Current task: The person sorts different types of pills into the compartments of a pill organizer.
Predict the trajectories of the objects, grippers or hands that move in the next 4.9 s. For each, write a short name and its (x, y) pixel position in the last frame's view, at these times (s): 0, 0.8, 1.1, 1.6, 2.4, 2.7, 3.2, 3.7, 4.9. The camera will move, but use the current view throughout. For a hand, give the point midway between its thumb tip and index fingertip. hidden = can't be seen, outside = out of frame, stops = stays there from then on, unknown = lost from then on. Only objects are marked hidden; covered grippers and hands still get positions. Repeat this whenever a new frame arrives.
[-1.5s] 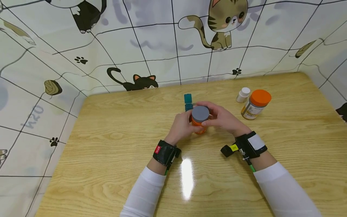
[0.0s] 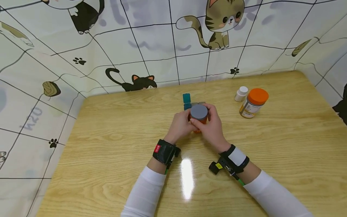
orange pill bottle: (198, 126) (199, 121) (199, 121) (199, 120) (199, 119) (199, 119) (199, 119) (202, 115) (194, 102)
gray bottle cap: (199, 112) (253, 125) (254, 132) (252, 130) (254, 133) stops
left hand: (201, 120) (203, 119) (203, 119) (202, 118) (190, 112) (185, 106) (187, 106) stops
right hand: (199, 112) (253, 127) (259, 135) (246, 128) (199, 119) (199, 119) (199, 118) (203, 115) (200, 98)

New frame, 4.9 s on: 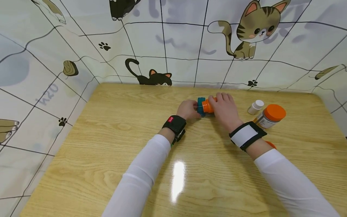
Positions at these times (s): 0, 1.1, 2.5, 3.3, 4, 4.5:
orange pill bottle: (209, 106) (207, 105) (212, 105) (217, 133) (214, 135) (214, 135)
left hand: (202, 111) (203, 111) (203, 111) (203, 109) (198, 106) (216, 128)
right hand: (217, 104) (215, 101) (219, 103) (217, 131) (214, 135) (215, 134)

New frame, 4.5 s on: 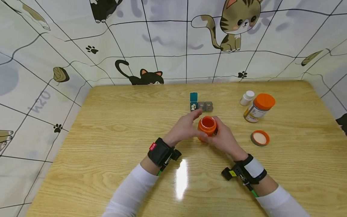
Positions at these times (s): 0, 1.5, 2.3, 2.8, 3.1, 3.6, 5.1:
gray bottle cap: (260, 138) (262, 137) (228, 118) (212, 119) (210, 121) stops
left hand: (207, 122) (213, 126) stops
right hand: (207, 128) (264, 139) (229, 120) (212, 120) (209, 123) (209, 123) (216, 113)

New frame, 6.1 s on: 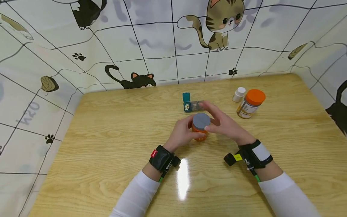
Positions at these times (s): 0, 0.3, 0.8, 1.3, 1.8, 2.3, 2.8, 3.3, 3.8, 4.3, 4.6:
orange pill bottle: (200, 132) (200, 132) (199, 133) (200, 132) (200, 132) (200, 132) (199, 133) (203, 131) (260, 123) (257, 127) (256, 127)
gray bottle cap: (201, 121) (202, 121) (201, 121) (202, 120) (201, 120) (201, 120) (200, 121) (206, 119) (269, 111) (268, 118) (266, 118)
left hand: (206, 126) (205, 125) (205, 125) (206, 125) (205, 125) (205, 125) (204, 125) (204, 126) (194, 120) (190, 118) (184, 112)
right hand: (203, 115) (200, 120) (202, 115) (199, 117) (203, 113) (198, 119) (197, 120) (206, 120) (267, 113) (266, 119) (270, 113)

